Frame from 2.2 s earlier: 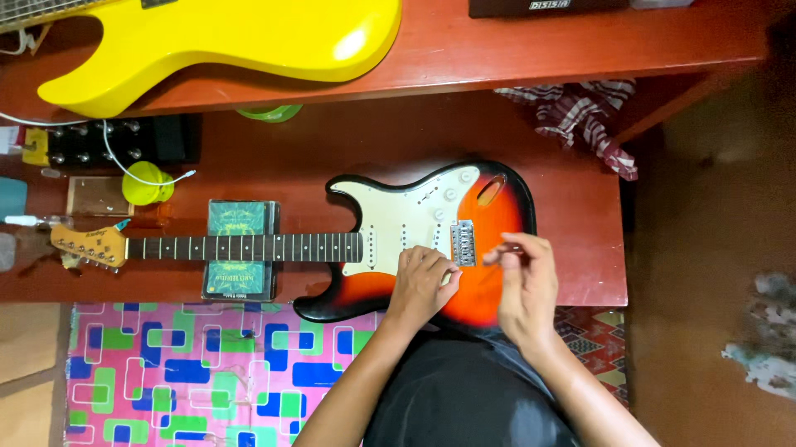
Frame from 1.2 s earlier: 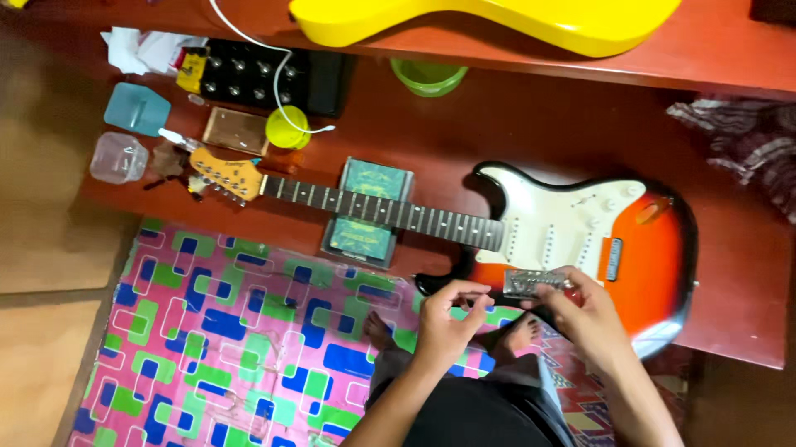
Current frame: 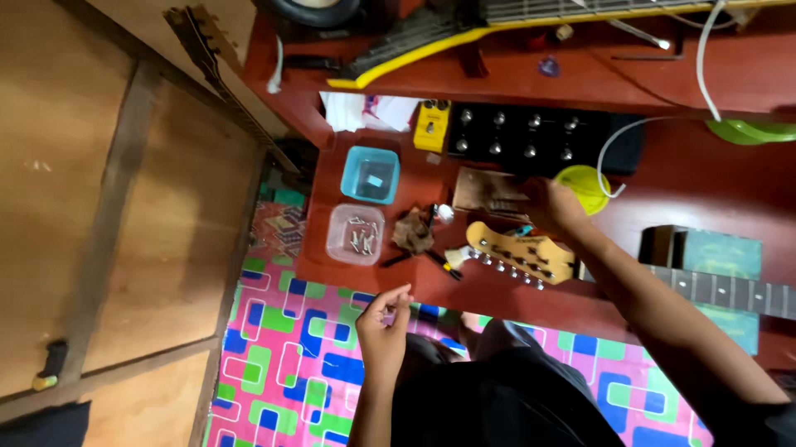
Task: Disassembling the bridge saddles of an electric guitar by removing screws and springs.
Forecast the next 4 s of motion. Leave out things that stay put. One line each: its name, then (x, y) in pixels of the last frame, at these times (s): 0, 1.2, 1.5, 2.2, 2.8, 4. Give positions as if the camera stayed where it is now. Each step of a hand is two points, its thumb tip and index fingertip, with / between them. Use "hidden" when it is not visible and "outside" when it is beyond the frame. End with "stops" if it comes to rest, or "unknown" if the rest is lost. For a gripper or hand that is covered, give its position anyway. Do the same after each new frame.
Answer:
red-handled screwdriver: hidden (539, 213) (538, 205) (578, 223) outside outside
sunburst electric guitar: (734, 293) (734, 293) (734, 293) (734, 293) (734, 293) outside
left hand: (404, 296)/(408, 286) (347, 232)/(351, 229) (347, 236)/(352, 234) (349, 231)/(360, 223) (720, 416)/(763, 411) outside
right hand: (523, 203)/(522, 194) (532, 218)/(540, 210) (532, 210)/(539, 202) (553, 220)/(556, 209) outside outside

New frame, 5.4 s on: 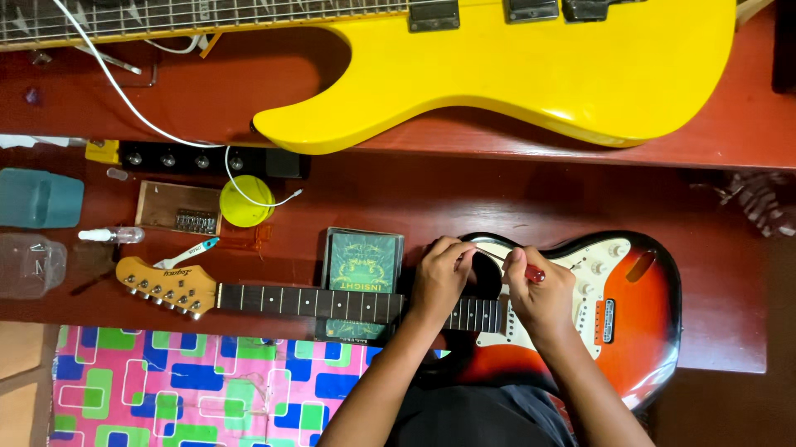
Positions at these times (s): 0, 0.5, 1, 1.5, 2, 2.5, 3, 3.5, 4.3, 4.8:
red-handled screwdriver: (527, 271) (516, 255) (503, 257) (505, 244) (497, 232) (511, 256) (512, 261) (525, 251) (525, 243) (525, 239)
left hand: (472, 253)/(474, 248) (493, 260)/(509, 237) (521, 267)/(515, 250) (516, 256)/(511, 242) (514, 247)/(498, 230) (519, 264)/(516, 240) (521, 272)/(520, 256) (536, 266)/(541, 241) (538, 260)/(532, 242) (492, 238)/(496, 229)
right hand: (520, 249)/(507, 275) (503, 248)/(510, 262) (496, 258)/(492, 232) (496, 251)/(508, 219) (494, 245)/(500, 229) (505, 256)/(508, 226) (503, 264)/(513, 237) (510, 256)/(515, 237) (510, 248)/(518, 227) (517, 248)/(532, 214)

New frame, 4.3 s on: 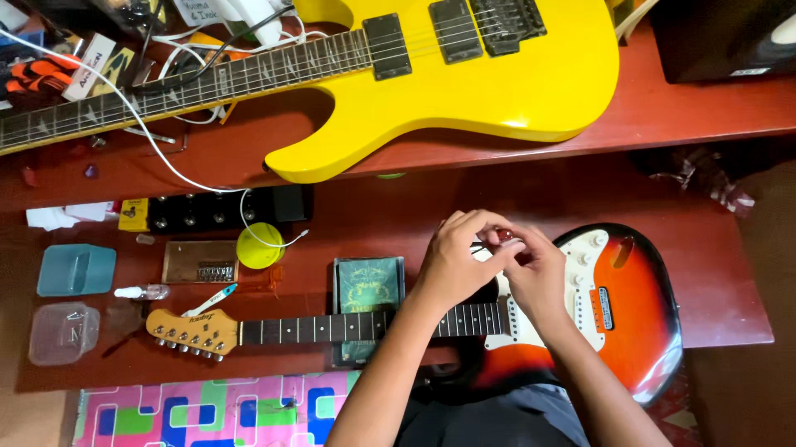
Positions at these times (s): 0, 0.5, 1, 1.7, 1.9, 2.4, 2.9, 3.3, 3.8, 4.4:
red-handled screwdriver: (501, 236) (502, 234) (503, 238) (522, 271) (474, 315) (285, 360) (65, 394) (105, 402) (138, 444) (530, 443)
left hand: (513, 246)/(505, 232) (475, 240)/(478, 231) (469, 262)/(472, 257) (482, 280)/(482, 279) (446, 300)/(446, 305) (229, 372)/(228, 377) (64, 341)/(60, 350) (82, 333)/(81, 340) outside/(183, 433) (476, 415)/(479, 403)
right hand: (493, 245)/(495, 226) (497, 243)/(503, 212) (485, 239)/(502, 218) (514, 262)/(507, 268) (452, 312)/(451, 320) (254, 371)/(256, 370) (35, 399)/(45, 389) (80, 403)/(94, 393) (132, 417)/(139, 408) (526, 441)/(516, 429)

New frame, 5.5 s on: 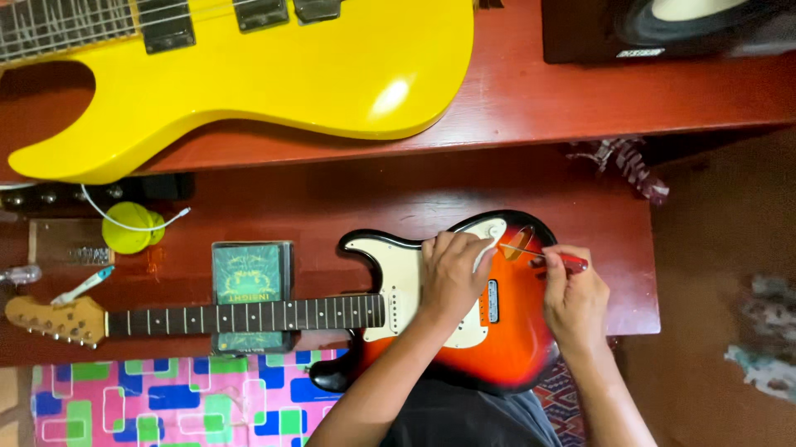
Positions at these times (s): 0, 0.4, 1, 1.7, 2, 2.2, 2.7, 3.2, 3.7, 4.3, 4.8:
red-handled screwdriver: (562, 260) (555, 236) (544, 230) (544, 222) (540, 209) (546, 219) (554, 220) (538, 221) (542, 226) stops
left hand: (491, 254)/(492, 247) (500, 230)/(501, 227) (506, 228)/(516, 214) (573, 225)/(555, 216) (559, 224)/(556, 209) (571, 233)/(563, 208) (562, 228)/(566, 210) (555, 231)/(547, 214) (556, 240)/(552, 216) (555, 237)/(554, 220) (570, 236)/(562, 215)
right hand: (553, 255)/(548, 254) (544, 232)/(542, 230) (531, 229)/(528, 226) (536, 230)/(537, 215) (535, 228)/(539, 204) (533, 228)/(540, 202) (543, 231)/(549, 201) (529, 236)/(536, 211) (538, 239)/(541, 208) (537, 236)/(544, 212) (539, 234)/(539, 204)

